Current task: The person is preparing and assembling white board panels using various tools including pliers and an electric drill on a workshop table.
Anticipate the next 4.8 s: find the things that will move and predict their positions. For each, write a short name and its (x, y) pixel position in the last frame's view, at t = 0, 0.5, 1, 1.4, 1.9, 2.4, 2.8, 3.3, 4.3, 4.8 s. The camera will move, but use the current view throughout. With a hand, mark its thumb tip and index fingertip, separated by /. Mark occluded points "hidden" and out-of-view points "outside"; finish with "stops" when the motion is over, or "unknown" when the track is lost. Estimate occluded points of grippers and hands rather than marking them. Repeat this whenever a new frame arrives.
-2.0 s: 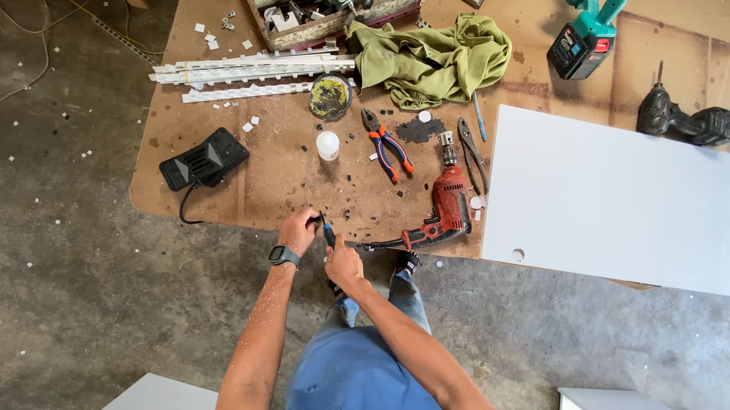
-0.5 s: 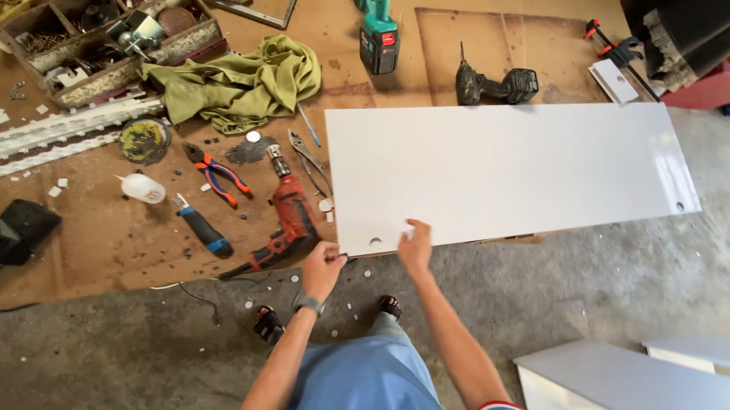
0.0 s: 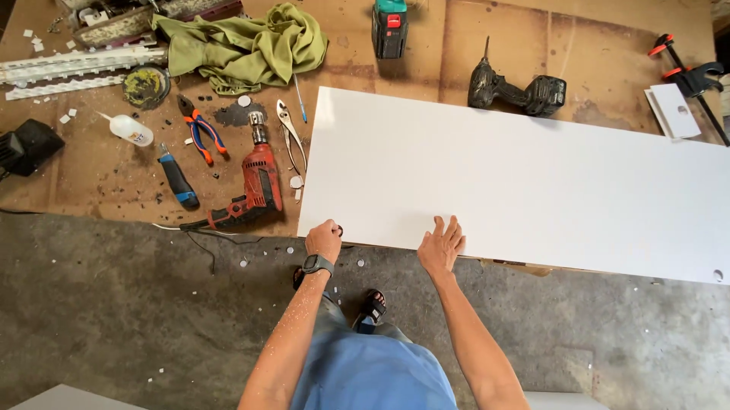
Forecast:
left hand: (337, 230)/(336, 230) (331, 228)/(331, 234) (337, 232)/(333, 234) (339, 234)/(338, 233) (341, 237)/(341, 238) (348, 246)/(338, 234) (350, 240)/(341, 235) (314, 242)/(316, 223) outside outside
right hand: (427, 235)/(439, 217) (424, 238)/(437, 218) (425, 238)/(437, 218) (422, 237)/(437, 216) (398, 255)/(433, 215) (396, 255)/(430, 214) (398, 254)/(432, 215) (408, 257)/(442, 219) (205, 178)/(212, 156) (210, 162)/(223, 145)

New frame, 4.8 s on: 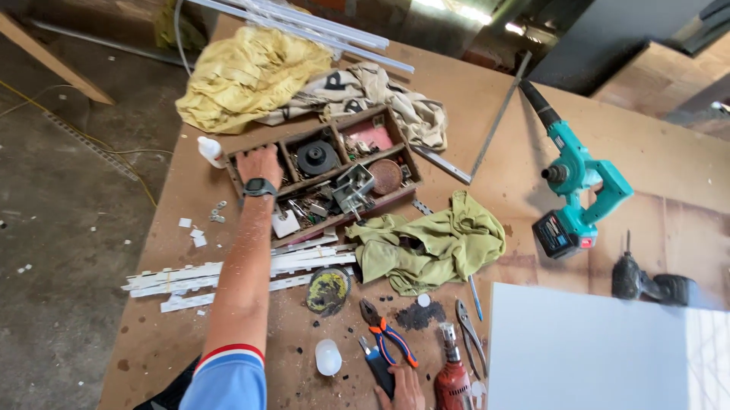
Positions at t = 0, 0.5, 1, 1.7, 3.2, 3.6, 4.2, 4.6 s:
orange and blue handled pliers: (384, 333) (384, 333) (385, 335) (427, 384) outside (434, 388) (421, 385) (426, 357)
small black plastic ring: hidden hidden hidden (414, 335) (404, 346) (390, 334) (375, 313) (388, 317)
left hand: (269, 161)/(271, 148) (312, 192)/(314, 190) (312, 195)/(305, 175) (411, 340)/(410, 328) (398, 353)/(401, 339) (383, 341)/(386, 329) (372, 316)/(372, 308) (382, 323)/(384, 314)
right hand: (377, 389)/(391, 370) (387, 358)/(409, 337) (387, 348)/(389, 344) outside/(419, 403) outside (449, 397)/(440, 385) outside (427, 399)/(425, 390)

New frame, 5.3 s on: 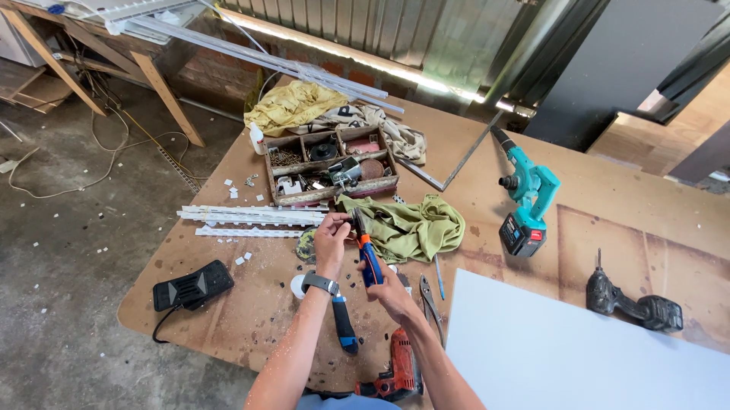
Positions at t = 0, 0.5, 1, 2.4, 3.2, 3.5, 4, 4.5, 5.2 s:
orange and blue handled pliers: (367, 251) (366, 251) (363, 252) (348, 250) (353, 253) (351, 251) (362, 246) (362, 246) (354, 256)
small black plastic ring: (348, 221) (351, 220) (350, 222) (333, 229) (335, 224) (338, 221) (335, 229) (328, 228) hidden
left hand: (347, 224)/(349, 218) (349, 222)/(352, 218) (348, 224)/(349, 221) (332, 223)/(330, 228) (329, 219)/(326, 223) (332, 222)/(331, 229) (328, 221)/(333, 232) (327, 224)/(326, 215) (336, 232)/(348, 215)
right hand: (368, 295)/(361, 271) (368, 294)/(357, 261) (364, 296)/(354, 262) (343, 282)/(351, 269) (355, 293)/(350, 274) (345, 292)/(344, 273) (356, 279)/(359, 260) (355, 278)/(349, 260) (357, 295)/(346, 266)

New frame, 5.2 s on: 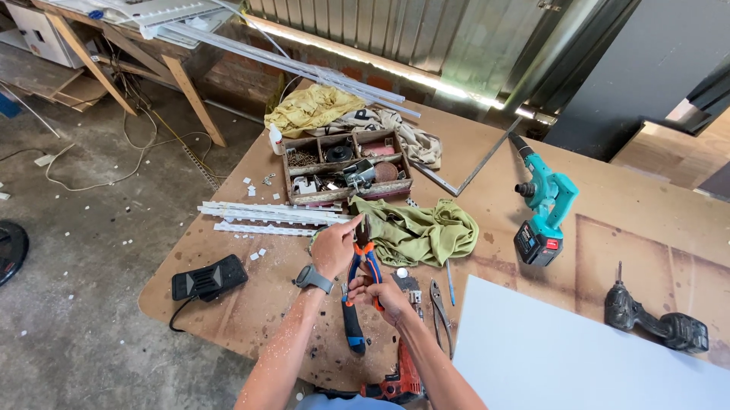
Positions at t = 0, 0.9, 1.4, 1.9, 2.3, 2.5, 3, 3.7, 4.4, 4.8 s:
blue and black utility knife: (352, 323) (352, 323) (352, 323) (352, 323) (352, 323) (352, 323) (352, 323) (312, 309) (221, 322) (210, 326)
orange and blue handled pliers: (365, 256) (369, 248) (366, 251) (363, 249) (366, 248) (370, 247) (364, 278) (374, 271) stops
small black plastic ring: hidden (348, 224) (350, 223) (348, 221) (355, 224) (357, 225) (308, 275) (263, 320) (270, 317) (270, 318)
left hand: (348, 232)/(361, 215) (339, 218)/(339, 222) (348, 216)/(347, 224) (347, 214)/(348, 223) (356, 226)/(355, 219) (357, 228)/(353, 226) (307, 279)/(304, 272) (266, 324)/(266, 317) (269, 317)/(266, 315) (269, 317)/(266, 316)
right hand: (367, 294)/(357, 266) (372, 278)/(368, 258) (373, 285)/(373, 242) (372, 281)/(366, 243) (363, 278)/(364, 258) (363, 277)/(365, 260) (351, 297)/(375, 282) (336, 324)/(336, 320) (271, 343)/(278, 347) (271, 348)/(281, 345)

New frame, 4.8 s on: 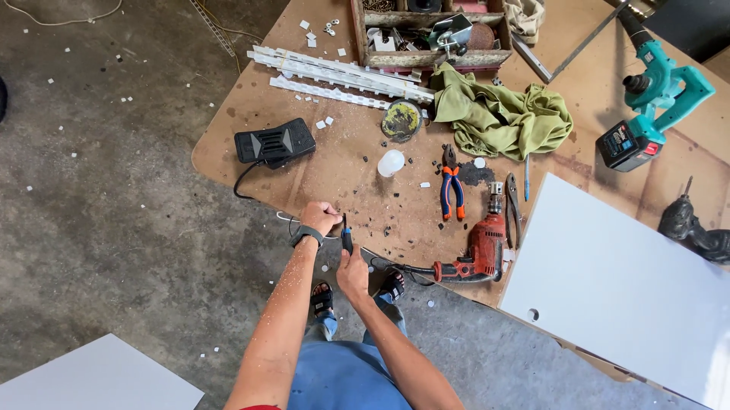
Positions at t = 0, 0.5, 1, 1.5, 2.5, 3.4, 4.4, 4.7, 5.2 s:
blue and black utility knife: (347, 239) (340, 238) (341, 236) (337, 249) (354, 241) (373, 254) (363, 247) (360, 245) (361, 237)

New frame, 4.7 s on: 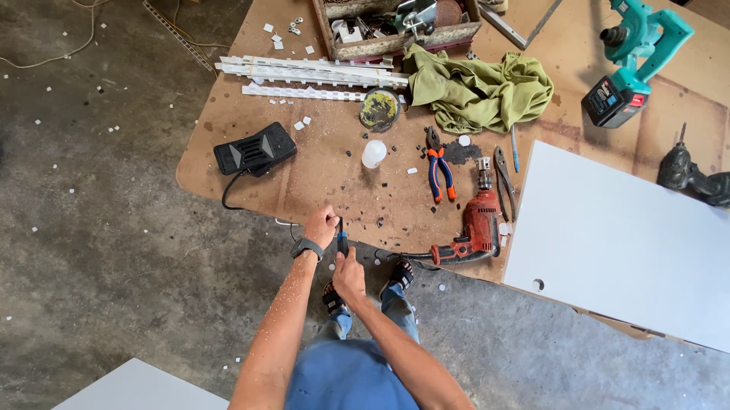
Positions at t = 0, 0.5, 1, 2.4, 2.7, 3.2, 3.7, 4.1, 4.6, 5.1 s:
blue and black utility knife: (343, 243) (344, 242) (345, 242) (345, 235) (346, 233) (347, 235) (350, 234) (345, 240) (351, 238) (374, 215)
left hand: (338, 218)/(331, 220) (336, 221)/(333, 222) (337, 216)/(334, 220) (336, 218)/(332, 212) (333, 215)/(329, 211) (331, 219)/(331, 216) (335, 216)/(333, 210) (334, 218)/(335, 212) (326, 220)/(326, 215) (330, 231)/(332, 224)
right hand: (340, 253)/(350, 249) (340, 255)/(353, 250) (342, 254)/(355, 248) (342, 248)/(353, 245) (344, 245)/(354, 241) (345, 246)/(358, 238) (348, 245)/(360, 239) (342, 253)/(355, 245) (349, 251)/(367, 238) (381, 237)/(396, 215)

